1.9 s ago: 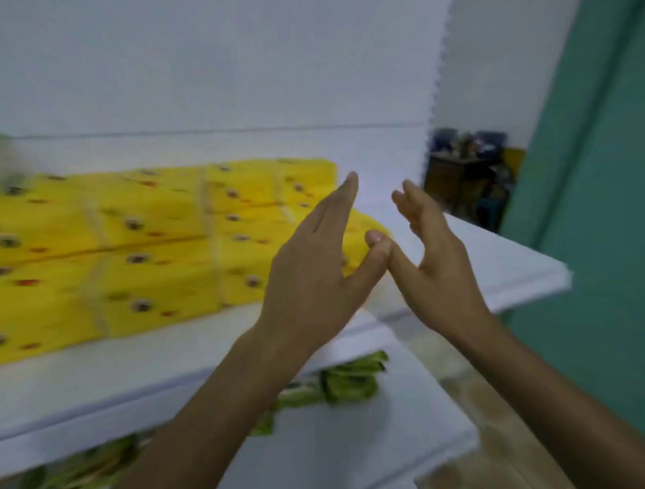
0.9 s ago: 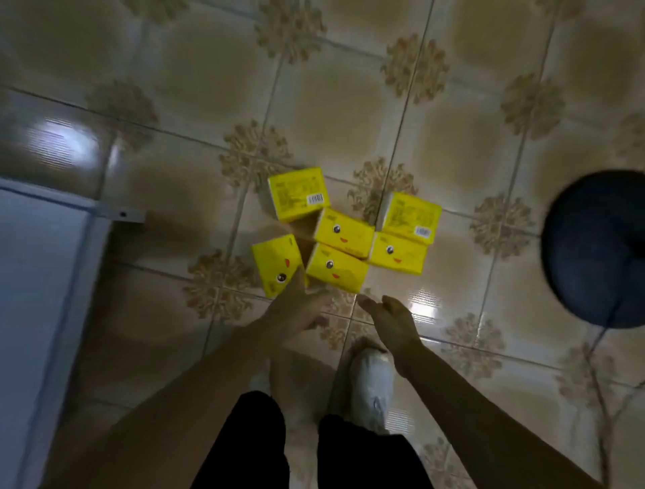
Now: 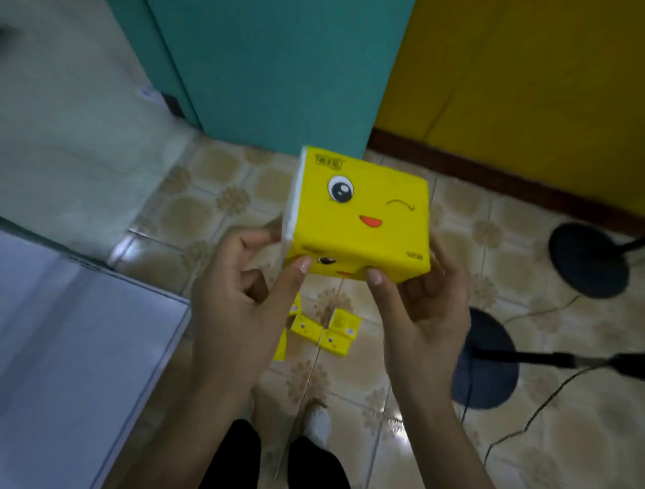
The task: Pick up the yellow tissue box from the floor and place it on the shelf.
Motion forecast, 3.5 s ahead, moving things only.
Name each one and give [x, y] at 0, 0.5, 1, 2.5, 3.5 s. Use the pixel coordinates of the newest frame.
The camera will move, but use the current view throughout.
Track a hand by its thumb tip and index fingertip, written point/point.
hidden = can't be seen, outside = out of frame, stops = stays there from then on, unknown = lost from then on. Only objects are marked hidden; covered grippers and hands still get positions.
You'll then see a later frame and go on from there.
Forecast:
yellow tissue pack: [335, 343] [335, 343] [335, 343] [335, 343] [358, 318]

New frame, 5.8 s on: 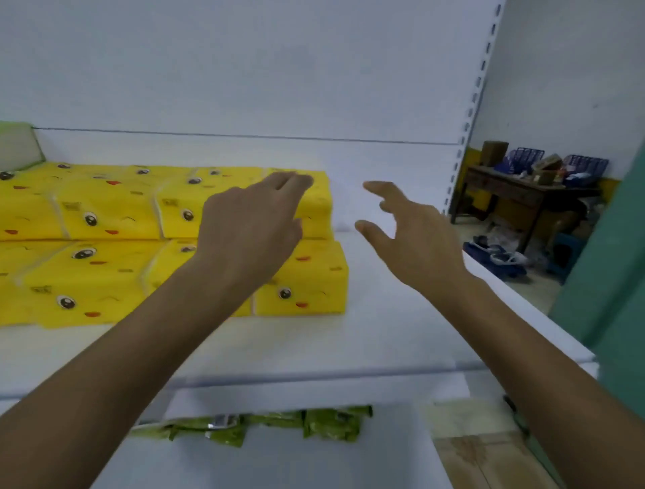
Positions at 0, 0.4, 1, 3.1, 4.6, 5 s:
left hand: [299, 208]/[311, 166] outside outside unknown
right hand: [357, 218]/[364, 178] outside outside unknown

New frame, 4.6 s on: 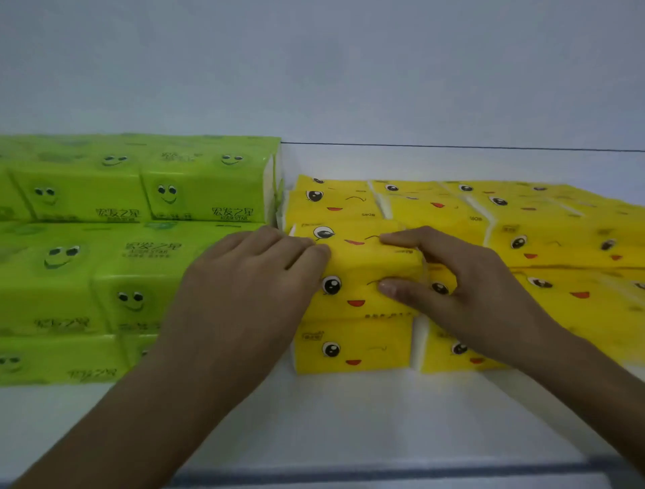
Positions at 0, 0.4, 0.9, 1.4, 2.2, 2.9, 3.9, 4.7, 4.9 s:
yellow tissue pack: [358, 270] [381, 273] hidden hidden hidden hidden [318, 263] stops
yellow tissue pack: outside outside outside outside outside outside hidden [484, 279] [476, 277]
left hand: [304, 277]/[313, 251] [344, 290]/[346, 242] unknown
right hand: [380, 284]/[376, 235] [391, 284]/[423, 206] unknown

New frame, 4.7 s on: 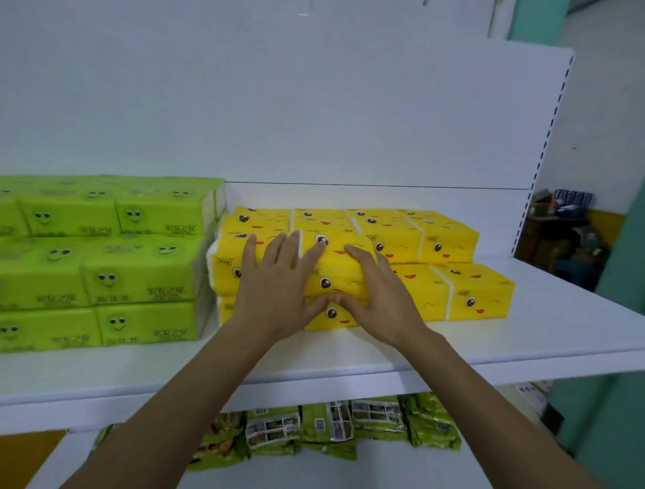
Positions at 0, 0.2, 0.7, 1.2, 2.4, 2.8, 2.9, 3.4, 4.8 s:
yellow tissue pack: [335, 264] [333, 264] [359, 269] stops
yellow tissue pack: outside outside outside outside outside outside outside [583, 269] hidden
left hand: [333, 292]/[312, 254] [337, 281]/[322, 234] [572, 359]/[541, 309] outside outside outside outside [596, 286]/[555, 225] outside
right hand: [328, 290]/[346, 241] [328, 285]/[342, 239] [610, 412]/[616, 353] outside outside outside outside outside/[637, 239] outside

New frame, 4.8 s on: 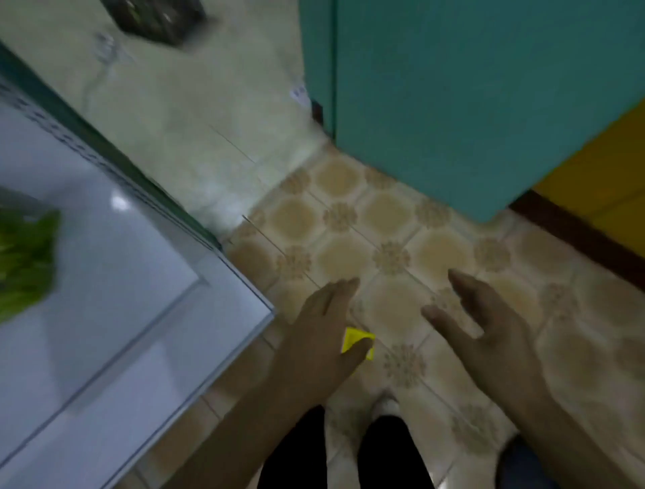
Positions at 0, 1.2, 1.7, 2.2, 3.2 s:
yellow tissue pack: [358, 343] [535, 251] hidden hidden hidden
left hand: [380, 333]/[359, 268] [489, 267]/[474, 221] unknown
right hand: [422, 313]/[437, 269] [569, 247]/[570, 238] unknown

